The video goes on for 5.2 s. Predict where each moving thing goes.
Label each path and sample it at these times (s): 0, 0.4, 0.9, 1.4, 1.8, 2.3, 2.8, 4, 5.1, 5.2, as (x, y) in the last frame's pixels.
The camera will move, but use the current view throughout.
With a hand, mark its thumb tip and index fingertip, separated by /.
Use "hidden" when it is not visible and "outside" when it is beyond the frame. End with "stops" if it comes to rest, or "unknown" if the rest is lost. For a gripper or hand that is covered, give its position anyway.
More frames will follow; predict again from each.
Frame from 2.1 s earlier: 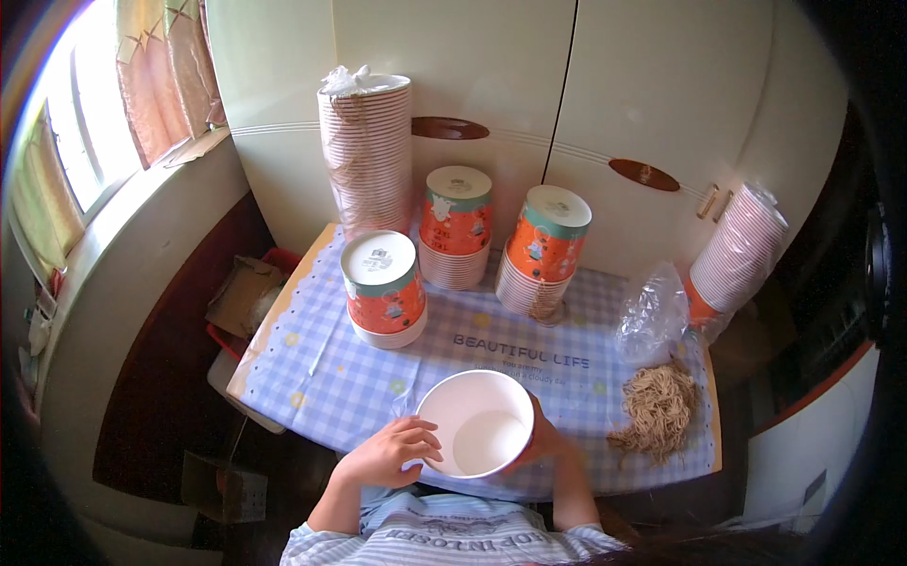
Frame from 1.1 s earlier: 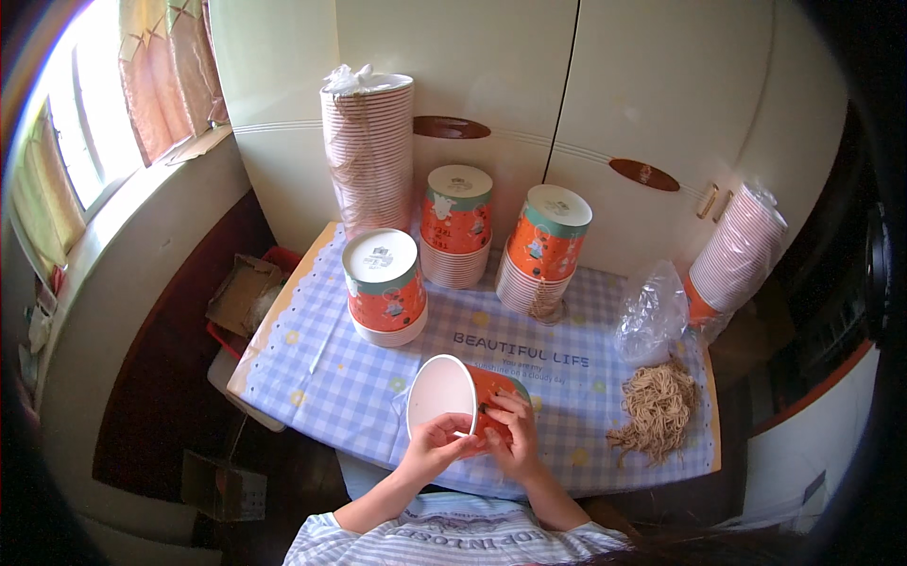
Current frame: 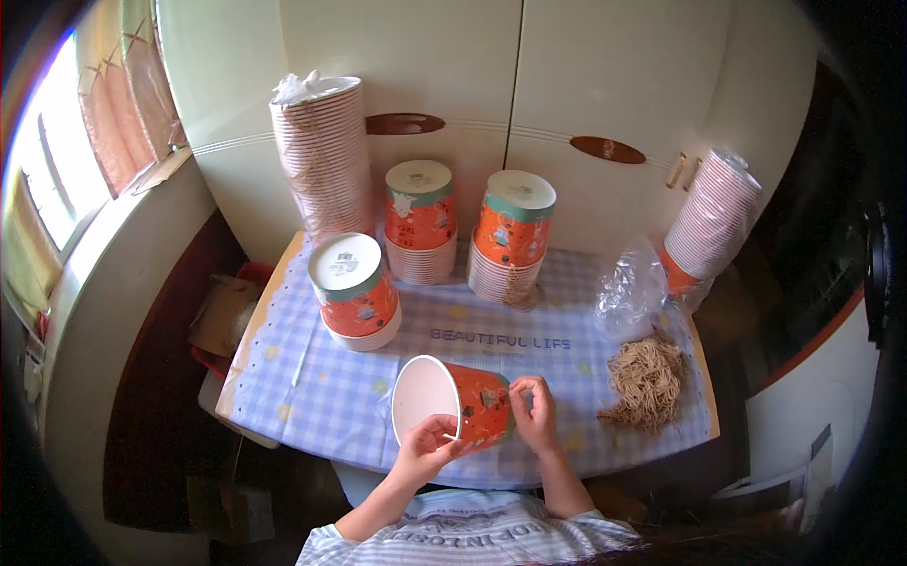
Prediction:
orange paper bucket with white inside: (451, 405) (462, 408) (460, 409) (449, 403) (438, 404) (434, 406) (435, 405) (436, 405) (407, 412) (397, 415)
piece of brown twine: hidden hidden hidden (569, 388) (593, 382) (556, 378) (513, 405) (489, 415) stops
left hand: (463, 442)/(462, 426) (476, 449)/(476, 431) (474, 450)/(476, 434) (438, 432)/(440, 421) (403, 425)/(405, 413) (404, 427)/(407, 416) (433, 436)/(434, 420) (452, 441)/(442, 416) (447, 433)/(445, 427) (446, 431)/(442, 428)
right hand: (511, 394)/(517, 392) (572, 378)/(574, 375) (605, 373)/(609, 372) (542, 374)/(541, 374) (566, 375)/(572, 370) (522, 397)/(521, 391) (477, 413)/(479, 405) (462, 420)/(462, 414) (463, 427)/(463, 418) (458, 429)/(461, 418)

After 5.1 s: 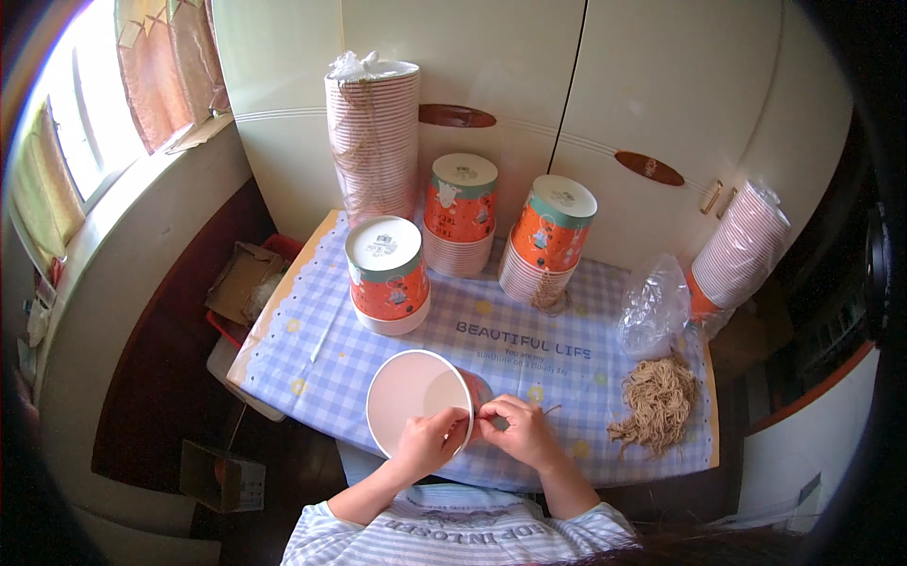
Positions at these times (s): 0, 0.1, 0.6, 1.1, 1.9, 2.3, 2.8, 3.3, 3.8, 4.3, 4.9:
piece of brown twine: (510, 416) (507, 416) (501, 411) (509, 400) (520, 395) (515, 385) (513, 385) (497, 395) stops
left hand: (464, 426)/(463, 420) (464, 423)/(460, 421) (462, 408)/(460, 403) (500, 388)/(499, 390) (507, 384)/(511, 384) (506, 389)/(507, 387) (503, 384)/(502, 384) (494, 390)/(493, 384) (498, 392)/(498, 378) (494, 397)/(496, 393) (487, 402)/(488, 397)
right hand: (482, 421)/(483, 413) (476, 423)/(479, 413) (496, 414)/(498, 403) (487, 407)/(490, 391) (529, 397)/(528, 389) (528, 387)/(519, 380) (514, 398)/(521, 394) (483, 419)/(498, 413) (497, 397)/(514, 381) (504, 390)/(523, 378) (504, 392)/(522, 381)

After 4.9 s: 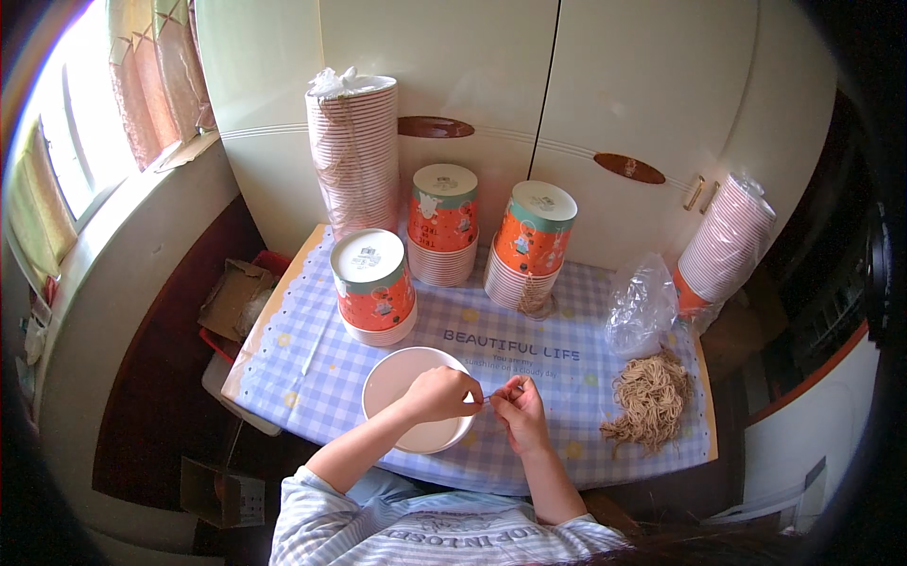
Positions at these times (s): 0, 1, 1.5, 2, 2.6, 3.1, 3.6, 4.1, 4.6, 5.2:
left hand: (476, 407)/(476, 402) (479, 400)/(484, 393) (480, 399)/(485, 389) (486, 404)/(494, 383) (489, 405)/(496, 386) (487, 409)/(487, 402) (485, 393)/(483, 393) (482, 384)/(480, 387) (479, 382)/(475, 383) (478, 422)/(473, 394)
right hand: (491, 397)/(509, 385) (490, 400)/(507, 386) (490, 401)/(505, 387) (492, 402)/(500, 391) (490, 410)/(495, 403) (499, 402)/(499, 401) (493, 404)/(491, 402) (491, 408)/(490, 409) (489, 416)/(488, 413) (496, 417)/(495, 418)

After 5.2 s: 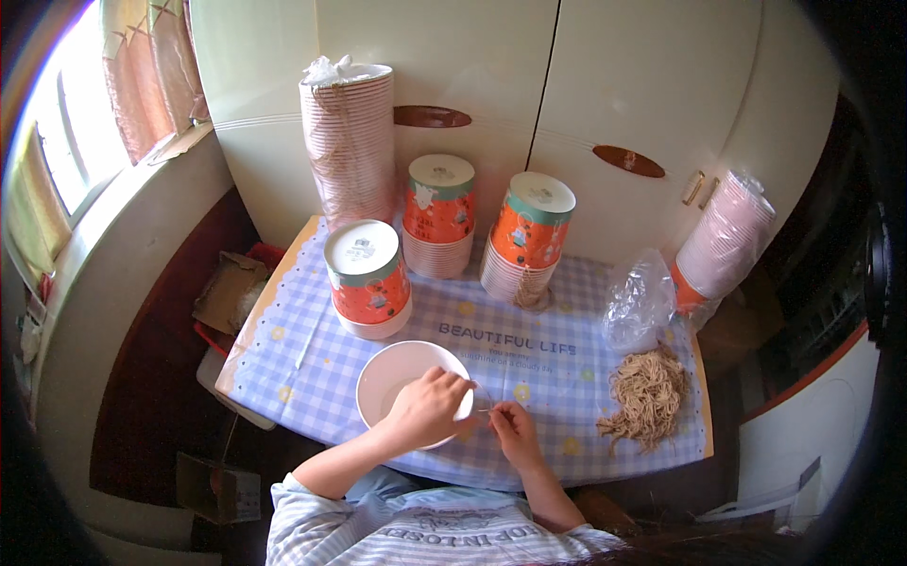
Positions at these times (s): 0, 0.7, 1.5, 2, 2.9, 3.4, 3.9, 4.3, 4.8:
orange paper bucket with white inside: (412, 392) (412, 392) (412, 392) (412, 392) (402, 359) (404, 359) (406, 367) (446, 402) (464, 404)
piece of brown twine: (485, 410) (447, 448) (443, 453) (440, 464) (432, 470) (485, 443) (518, 419) (539, 427) (519, 395)
left hand: (474, 417)/(469, 390) (387, 420)/(384, 412) (437, 444)/(440, 445) (429, 421)/(431, 422) (424, 412)/(424, 410) (358, 409)/(352, 387) (389, 424)/(400, 412) (482, 450)/(495, 428) (498, 439)/(491, 423)
right hand: (491, 412)/(490, 413) (450, 459)/(445, 459) (445, 464)/(446, 464) (443, 475)/(444, 473) (438, 489)/(440, 487) (507, 461)/(504, 445) (646, 429)/(645, 419) (581, 428)/(578, 361) (538, 427)/(534, 349)

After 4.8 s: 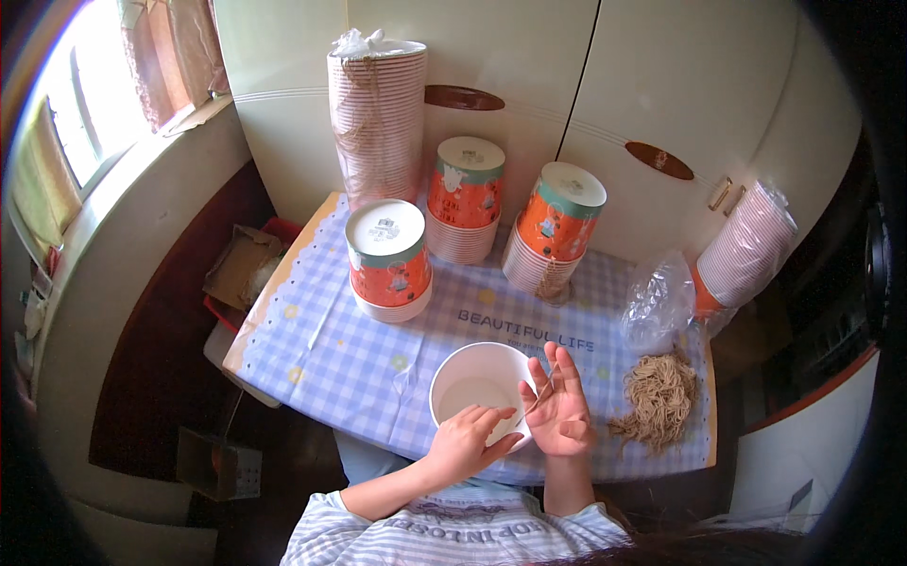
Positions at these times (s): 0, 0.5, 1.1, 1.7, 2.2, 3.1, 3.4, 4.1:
orange paper bucket with white inside: (483, 396) (489, 398) (489, 398) (489, 398) (489, 398) (484, 396) (494, 382) (496, 378)
piece of brown twine: (543, 392) (514, 386) (490, 368) (488, 369) (489, 369) (473, 371) (464, 371) (475, 363)
left hand: (515, 435)/(510, 418) (469, 423)/(466, 418) (433, 398)/(430, 390) (426, 408)/(429, 396) (427, 407)/(430, 395) (386, 407)/(390, 408) (369, 407)/(371, 412) (407, 389)/(412, 381)
right hand: (560, 426)/(561, 345) (487, 417)/(476, 398) (449, 398)/(446, 394) (446, 395)/(445, 392) (443, 397)/(442, 392) (440, 445)/(439, 391) (455, 432)/(446, 386) (457, 409)/(452, 361)

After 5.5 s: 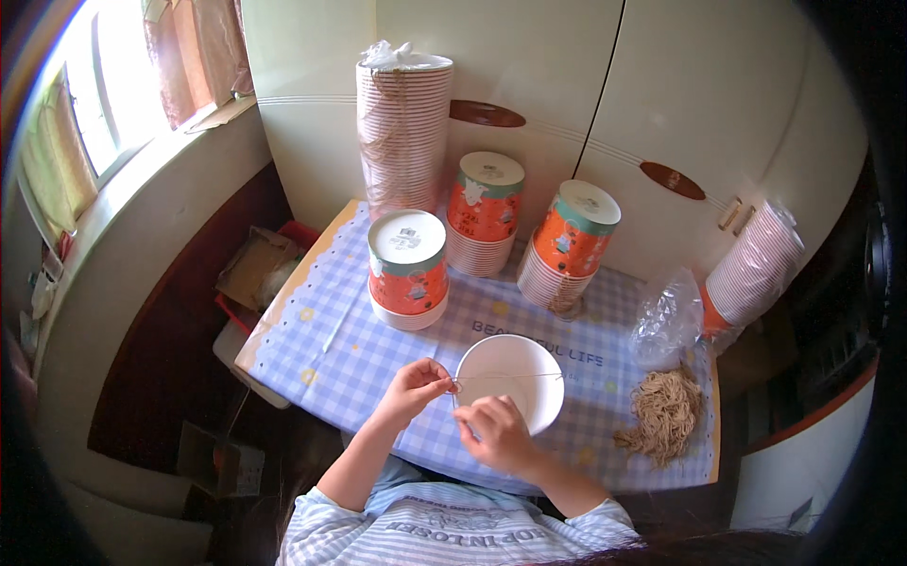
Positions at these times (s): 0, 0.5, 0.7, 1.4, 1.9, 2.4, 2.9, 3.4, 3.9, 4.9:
piece of brown twine: (489, 375) (493, 386) (492, 390) (489, 389) (490, 389) (490, 390) (490, 400) stops
left hand: (450, 381)/(448, 379) (460, 396)/(455, 385) (452, 396)/(446, 382) (440, 403)/(443, 396) (450, 399)/(451, 392) (452, 401)/(450, 394) (452, 410)/(452, 414) (452, 410)/(453, 414) (453, 416)/(451, 413) (447, 411)/(447, 411)
right hand: (462, 423)/(458, 415) (462, 400)/(463, 387) (466, 395)/(469, 382) (468, 393)/(474, 380) (466, 395)/(472, 382) (466, 395)/(472, 384) (465, 412)/(469, 403) (464, 416)/(465, 410) (466, 407)/(468, 403) (465, 405)/(467, 402)

